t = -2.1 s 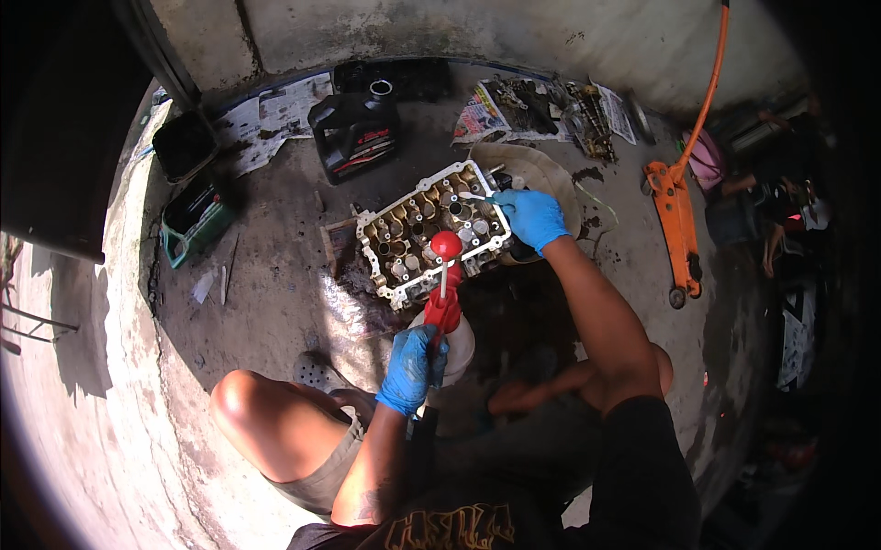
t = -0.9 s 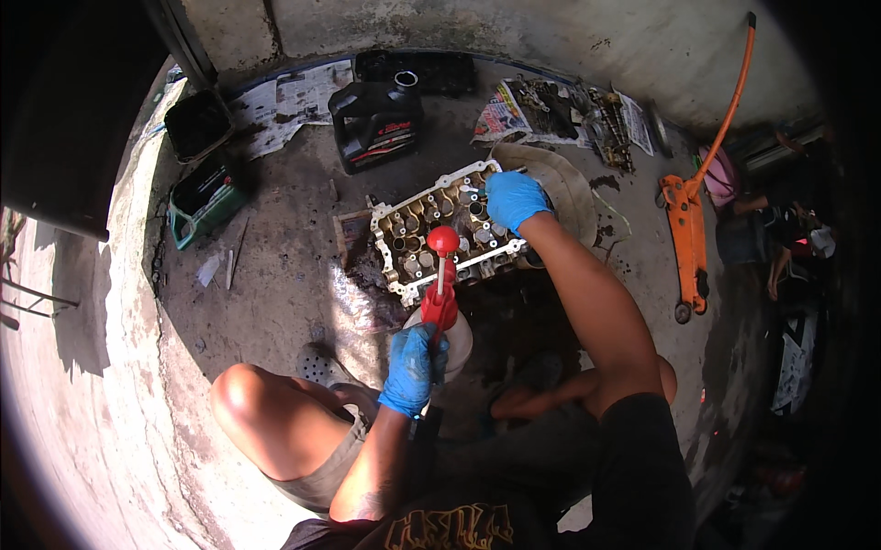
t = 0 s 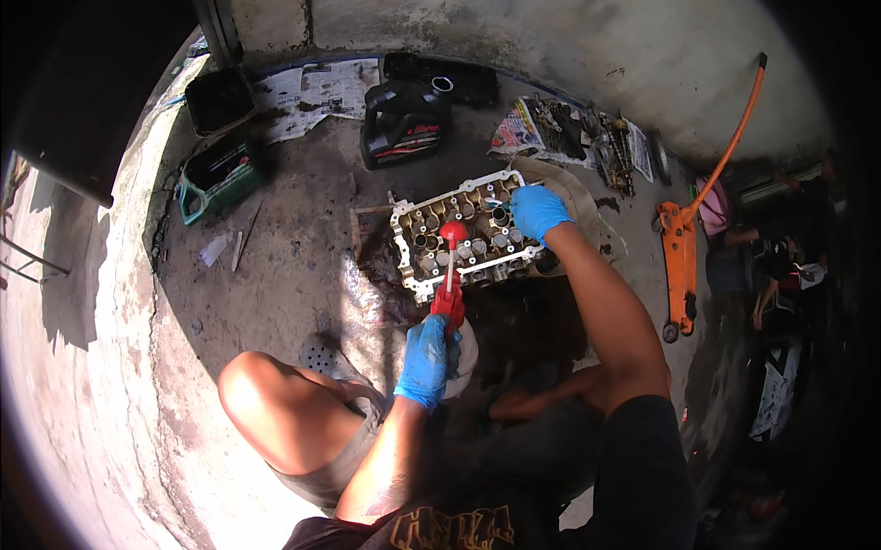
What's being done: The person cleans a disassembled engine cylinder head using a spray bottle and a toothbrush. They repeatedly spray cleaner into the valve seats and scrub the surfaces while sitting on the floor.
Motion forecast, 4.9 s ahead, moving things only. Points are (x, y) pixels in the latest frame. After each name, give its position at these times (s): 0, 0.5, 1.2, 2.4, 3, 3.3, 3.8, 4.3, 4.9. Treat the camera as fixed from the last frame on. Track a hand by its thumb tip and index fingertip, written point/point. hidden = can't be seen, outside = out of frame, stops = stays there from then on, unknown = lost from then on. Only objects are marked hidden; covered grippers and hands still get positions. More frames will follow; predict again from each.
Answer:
white pump spray bottle with red top: (446, 327) (431, 329) (451, 339) (446, 344) (431, 338) (424, 342) (415, 341) (413, 348) (413, 359)
teal and white toothbrush: (501, 203) (548, 245) hidden (500, 255) (489, 240) (483, 233) hidden hidden hidden
left hand: (447, 319)/(456, 337) (468, 327)/(449, 338) (482, 333)/(478, 350) (484, 330)/(478, 345) (465, 322)/(462, 340) (453, 321)/(455, 344) (443, 323)/(449, 338) (446, 323)/(448, 331) (437, 330)/(440, 342)
right hand: (521, 209)/(523, 206) (568, 252)/(565, 249) (534, 269)/(529, 267) (511, 268)/(514, 268) (487, 247)/(491, 243) (492, 251)/(496, 246) (464, 252)/(467, 253) (468, 255)/(469, 253) (455, 267)/(454, 265)

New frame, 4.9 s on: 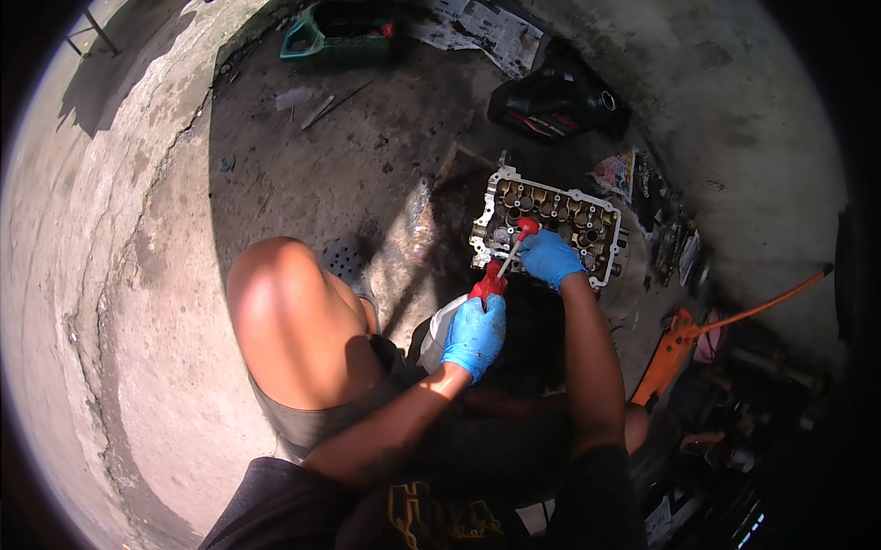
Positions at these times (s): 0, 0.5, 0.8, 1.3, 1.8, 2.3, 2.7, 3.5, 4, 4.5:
white pump spray bottle with red top: (456, 316) (453, 314) (460, 311) (458, 298) (456, 302) (469, 308) (466, 299) (467, 303) (453, 309) (467, 303)
teal and white toothbrush: hidden (512, 257) hidden hidden hidden hidden hidden hidden hidden (564, 239)
left hand: (498, 303)/(488, 314) (498, 298)/(495, 314) (505, 301)/(499, 307) (497, 288)/(489, 303) (492, 288)/(485, 300) (513, 306)/(501, 323) (507, 299)/(495, 312) (510, 304)/(498, 320) (498, 300)/(487, 318) (523, 307)/(504, 320)
right hand: (525, 254)/(522, 252) (533, 251)/(535, 254) (521, 260)/(522, 253) (497, 225)/(494, 230) (492, 243)/(493, 238) (539, 247)/(536, 248) (536, 239)/(537, 243) (532, 240)/(534, 243) (544, 251)/(549, 249) (571, 255)/(568, 251)

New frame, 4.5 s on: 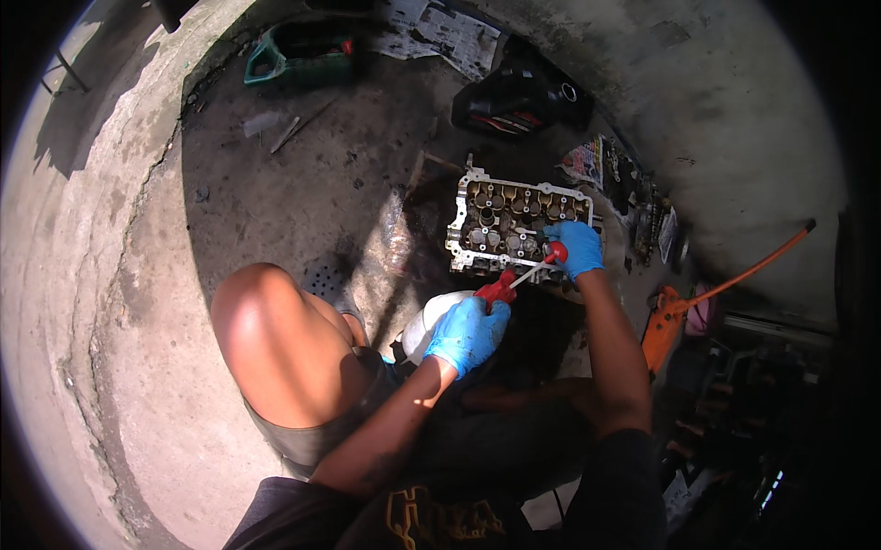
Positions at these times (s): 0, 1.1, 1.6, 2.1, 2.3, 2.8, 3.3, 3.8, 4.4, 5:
white pump spray bottle with red top: (449, 307) (435, 313) (435, 318) (426, 318) (424, 312) (461, 306) (463, 303) (492, 320) (466, 313) (447, 302)
teal and white toothbrush: (538, 232) (496, 273) (502, 272) (486, 296) (483, 283) (512, 291) (487, 283) (517, 289) (510, 287) (499, 284)
left hand: (505, 304)/(488, 318) (491, 306)/(477, 321) (486, 314)/(475, 319) (474, 306)/(464, 311) (474, 304)/(455, 314) (492, 307)/(474, 311) (480, 296)/(463, 307) (502, 309)/(489, 323) (476, 300)/(460, 308) (491, 303)/(469, 309)
right hand: (548, 248)/(544, 244) (504, 280)/(509, 276) (517, 291)/(514, 284) (495, 305)/(495, 302) (490, 295)/(491, 292) (513, 301)/(507, 306) (495, 294)/(492, 300) (515, 301)/(506, 308) (507, 296)/(496, 298) (500, 285)/(485, 303)

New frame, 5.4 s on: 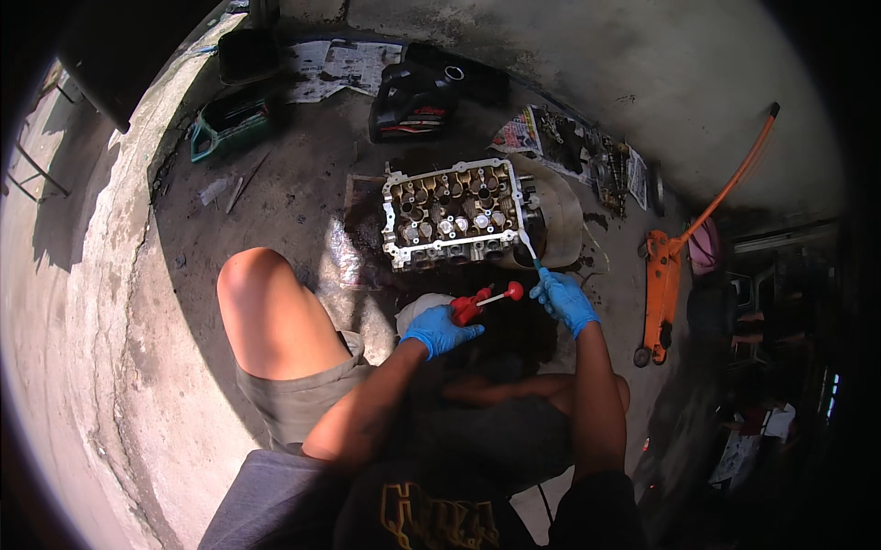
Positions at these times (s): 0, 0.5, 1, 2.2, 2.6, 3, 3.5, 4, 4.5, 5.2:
white pump spray bottle with red top: (438, 307) (446, 320) hidden (445, 320) (439, 320) (446, 319) (446, 320) (436, 325) (425, 330) (432, 315)
teal and white toothbrush: (534, 258) (489, 268) (440, 260) (409, 275) (405, 266) (411, 271) (409, 261) (434, 280) (432, 287) (446, 285)
left hand: (479, 330)/(459, 321) (449, 345)/(445, 337) (436, 340)/(437, 320) (428, 334)/(426, 315) (417, 333)/(413, 311) (427, 332)/(425, 311) (426, 332)/(427, 316) (436, 335)/(435, 325) (444, 336)/(442, 326) (444, 340)/(435, 335)
right hand: (536, 270)/(532, 293) (502, 291)/(511, 294) (465, 293)/(467, 297) (437, 301)/(440, 300) (435, 293)/(440, 294) (438, 296)/(440, 294) (439, 293)/(443, 294) (453, 296)/(455, 297) (453, 304)/(456, 305) (459, 290)/(466, 297)

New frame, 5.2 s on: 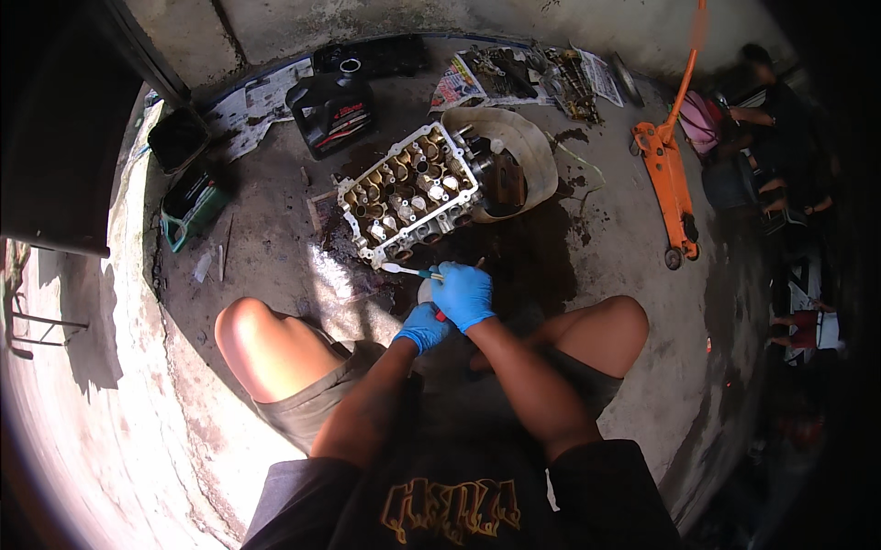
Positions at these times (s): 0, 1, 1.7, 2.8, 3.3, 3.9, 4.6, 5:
teal and white toothbrush: (416, 272) (416, 254) (418, 262) (412, 266) (421, 250) (414, 269) (408, 252) (410, 257)
right hand: (430, 272)/(441, 275) (429, 260)/(446, 271) (433, 258)/(448, 265) (428, 262)/(448, 268) (429, 257)/(447, 265) (428, 266)/(441, 271) (423, 261)/(435, 262) (417, 260)/(436, 265)

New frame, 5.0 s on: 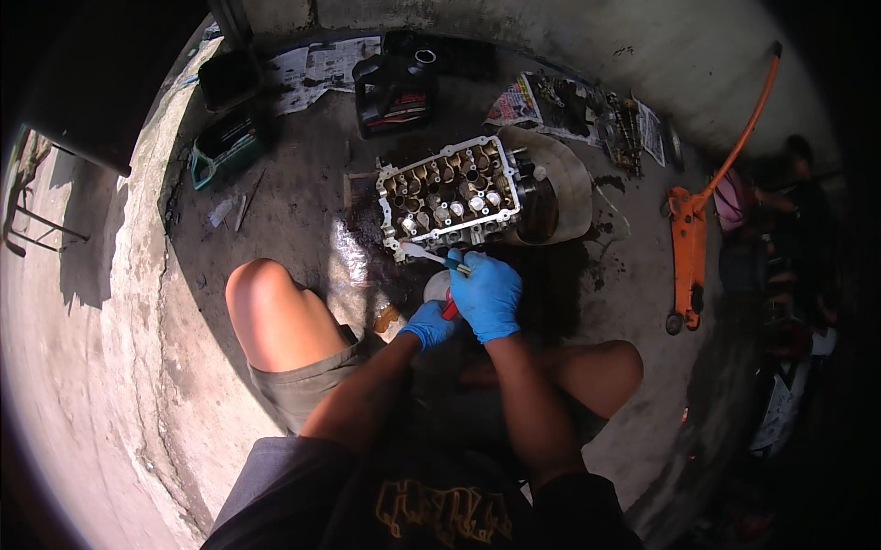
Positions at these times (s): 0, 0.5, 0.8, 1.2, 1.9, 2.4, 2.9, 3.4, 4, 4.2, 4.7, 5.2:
white pump spray bottle with red top: (442, 293) (443, 292) (442, 294) (447, 294) (403, 303) (386, 292) (370, 288) (373, 285) (380, 287) stops
teal and white toothbrush: (439, 260) (435, 260) (438, 259) (449, 259) (492, 239) (430, 203) (423, 204) (417, 205) (426, 211) stops
left hand: (460, 320)/(452, 315) (462, 318)/(454, 314) (463, 315)/(456, 311) (469, 318)/(460, 313) (398, 291)/(409, 306) (377, 285)/(389, 303) (361, 286)/(370, 301) (365, 284)/(374, 296) (374, 291)/(382, 301) (378, 299)/(381, 299) (375, 290)/(382, 296) (372, 288)/(377, 297)
right hand: (445, 264)/(461, 274) (454, 269)/(458, 272) (451, 262)/(462, 271) (461, 261)/(468, 268) (505, 260)/(504, 259) (424, 224)/(423, 225) (409, 213)/(415, 211) (417, 215)/(419, 218) (417, 230)/(416, 226) stops

